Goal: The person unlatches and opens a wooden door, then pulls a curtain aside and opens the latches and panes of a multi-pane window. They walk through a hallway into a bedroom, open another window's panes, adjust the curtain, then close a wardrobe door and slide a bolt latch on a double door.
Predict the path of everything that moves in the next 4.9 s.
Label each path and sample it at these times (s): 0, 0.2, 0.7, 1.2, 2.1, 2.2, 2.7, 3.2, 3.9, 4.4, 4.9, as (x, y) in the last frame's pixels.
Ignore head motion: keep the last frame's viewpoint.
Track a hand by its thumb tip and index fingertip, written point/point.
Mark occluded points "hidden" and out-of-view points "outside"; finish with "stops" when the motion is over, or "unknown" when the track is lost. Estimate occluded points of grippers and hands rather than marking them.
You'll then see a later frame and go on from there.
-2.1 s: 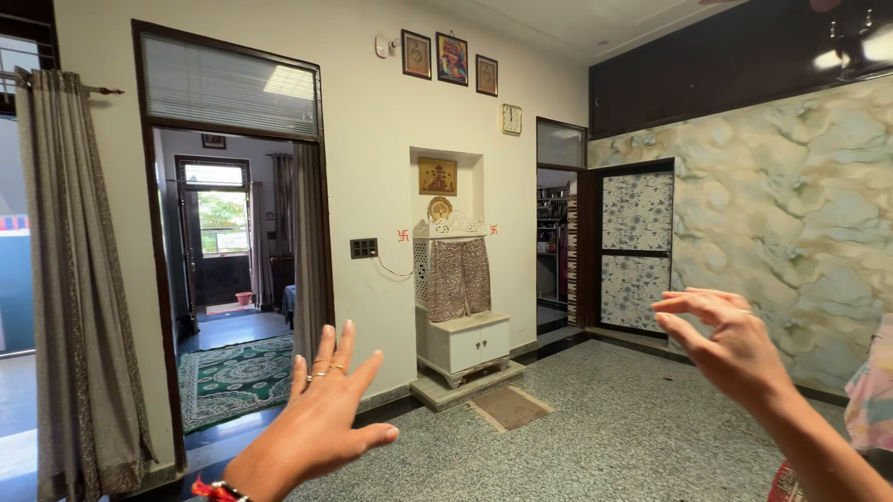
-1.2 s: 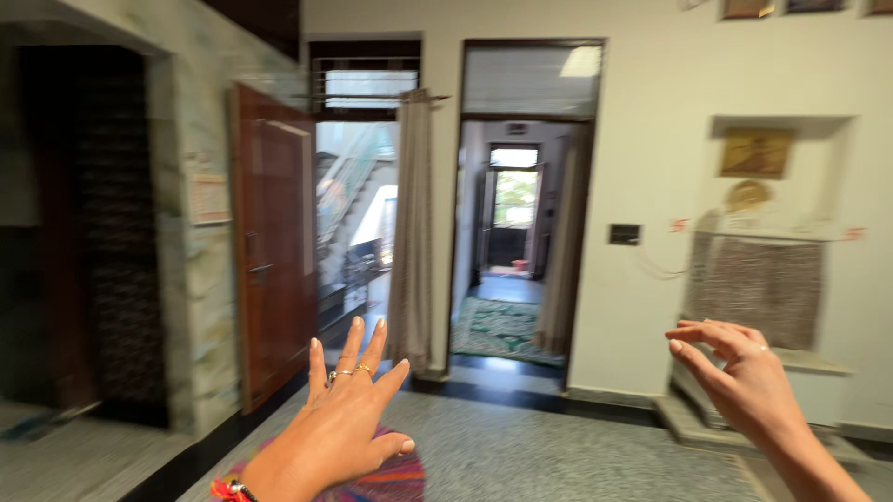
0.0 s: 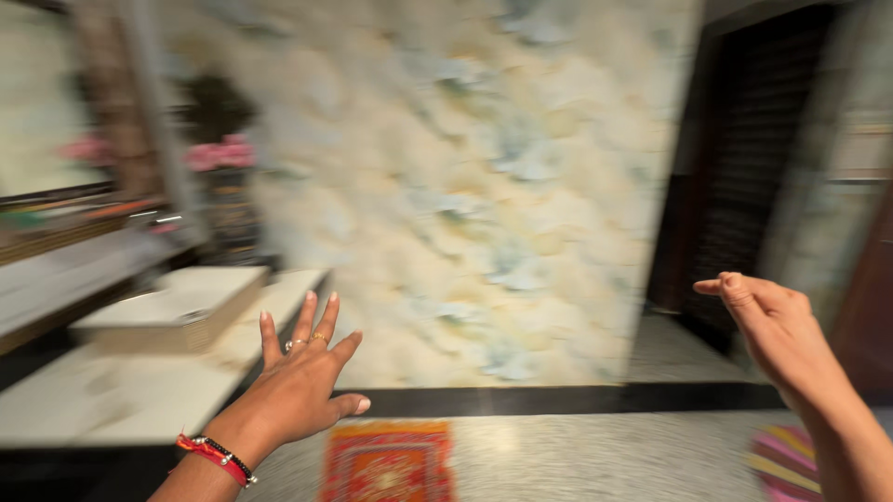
left hand: (362, 410)/(357, 333) (135, 470)/(126, 382) outside unknown
right hand: (719, 275)/(699, 284) (520, 276)/(530, 265) (157, 268)/(175, 255) outside outside outside outside outside outside outside outside

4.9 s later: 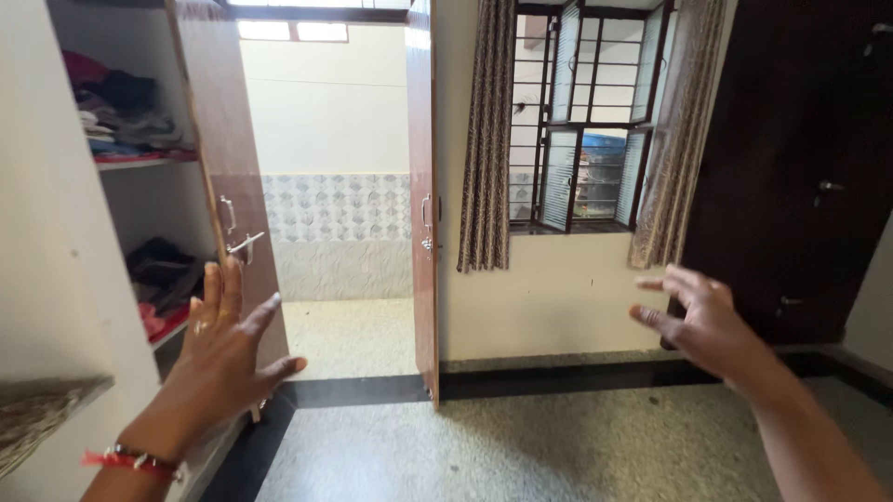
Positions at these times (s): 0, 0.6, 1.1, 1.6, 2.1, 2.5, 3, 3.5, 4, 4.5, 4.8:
small striped glass window pane, left-hinged: (565, 61) (565, 61) (565, 61) (565, 61) (565, 61) (565, 61) (565, 61) (565, 61) (565, 61) (588, 82) (591, 88)
left hand: (306, 362)/(278, 288) (338, 261)/(316, 230) (346, 253)/(328, 230) (366, 231)/(356, 213) (455, 219)/(453, 200) (517, 191)/(514, 171) (569, 163)/(561, 139) (587, 133)/(573, 112) (585, 112)/(573, 109) (581, 111)/(574, 116) (590, 119)/(584, 112)
right hand: (633, 313)/(641, 287) (549, 248)/(558, 239) (479, 220)/(483, 217) (468, 215)/(472, 211) (554, 205)/(559, 203) (628, 184)/(634, 182) (640, 150)/(642, 153) (649, 127)/(653, 133) (645, 114)/(655, 110) (642, 102)/(655, 100) (639, 112)/(648, 111)

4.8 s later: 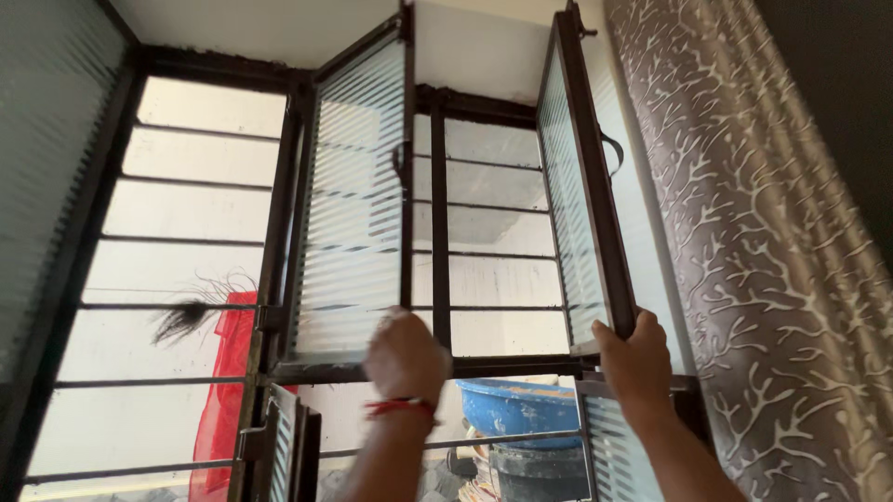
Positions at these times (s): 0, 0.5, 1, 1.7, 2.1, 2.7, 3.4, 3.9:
small striped glass window pane, left-hinged: (356, 202) (373, 234) (371, 246) (388, 265) (397, 275) (411, 283) (427, 308) (427, 308)
small striped glass window pane, right-hinged: (579, 195) (549, 226) (508, 262) (505, 286) (508, 300) (523, 312) stops
medium striped glass window pane, left-hinged: (289, 449) (289, 449) (289, 449) (289, 449) (289, 449) (289, 449) (289, 449) outside
medium striped glass window pane, right-hinged: (621, 453) (621, 453) (621, 453) (621, 453) (621, 453) (621, 453) (621, 453) outside
left hand: (419, 343)/(396, 320) (465, 389)/(426, 340) (434, 386)/(423, 360) (432, 403)/(422, 359) (435, 418)/(421, 363) (442, 422)/(422, 363) (434, 397)/(420, 372) (404, 417)/(372, 354)
right hand: (590, 312)/(624, 309) (541, 354)/(567, 350) (473, 376)/(471, 357) (447, 364)/(453, 362) (446, 365)/(453, 359) (451, 368)/(454, 361) (478, 375)/(484, 357) (602, 408)/(607, 374)

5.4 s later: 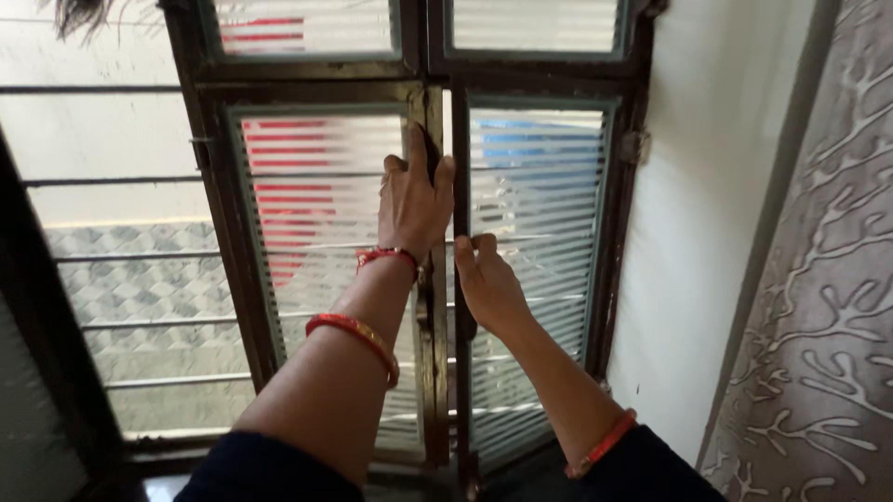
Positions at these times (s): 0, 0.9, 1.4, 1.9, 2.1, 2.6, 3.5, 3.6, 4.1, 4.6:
medium striped glass window pane, left-hinged: (335, 265) (345, 249) (345, 268) (343, 277) (341, 279) (329, 331) stops
medium striped glass window pane, right-hinged: (537, 272) (533, 265) (531, 274) (533, 279) (534, 279) (535, 285) (544, 308) stops
left hand: (456, 148)/(410, 101) (440, 275)/(448, 216) (465, 265)/(451, 216) (444, 327)/(443, 245) (426, 299)/(453, 241) (497, 347)/(523, 319) (509, 357)/(499, 313) (515, 369)/(505, 323) (519, 387)/(517, 338) (523, 395)/(522, 344)
right hand: (460, 243)/(472, 252) (447, 439)/(466, 464) (453, 425)/(453, 445) (456, 421)/(458, 440) (453, 419)/(462, 433) (451, 424)/(460, 440) (447, 469)/(460, 452) (443, 478)/(457, 468) (453, 476)/(462, 455) (451, 479)/(458, 471)

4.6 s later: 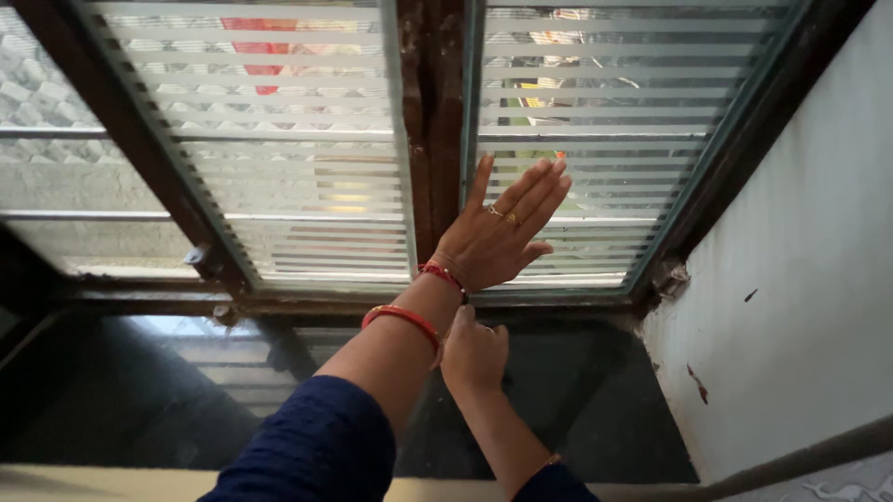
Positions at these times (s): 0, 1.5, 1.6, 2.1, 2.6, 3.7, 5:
medium striped glass window pane, right-hinged: (614, 132) (592, 184) (586, 187) (598, 165) (639, 85) stops
left hand: (553, 247)/(566, 179) (519, 262)/(570, 221) (486, 251)/(541, 210) (416, 286)/(457, 245) (383, 320)/(414, 275) unknown
right hand: (450, 326)/(459, 318) (455, 320)/(463, 311) (453, 319)/(462, 306) (450, 318)/(464, 316) (436, 340)/(448, 365) outside (214, 320)/(227, 345)

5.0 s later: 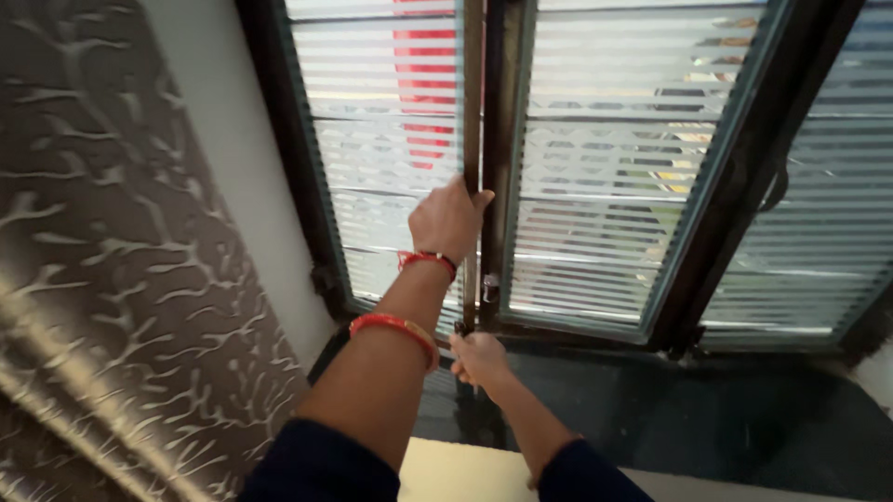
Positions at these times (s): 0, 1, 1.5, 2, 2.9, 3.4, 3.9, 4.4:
tall striped glass window pane with crossbar: (388, 153) (393, 169) (394, 178) (389, 158) (392, 115) stops
left hand: (497, 184)/(465, 188) (474, 209)/(464, 202) (476, 210)/(466, 204) (493, 223)/(466, 207) (622, 326)/(578, 281) (556, 358)/(494, 306) outside unknown
right hand: (452, 335)/(455, 357) (464, 312)/(472, 326) (461, 323)/(470, 332) (501, 356)/(494, 368) (611, 321)/(600, 332) (575, 288)/(558, 299) (154, 434)/(145, 454) outside

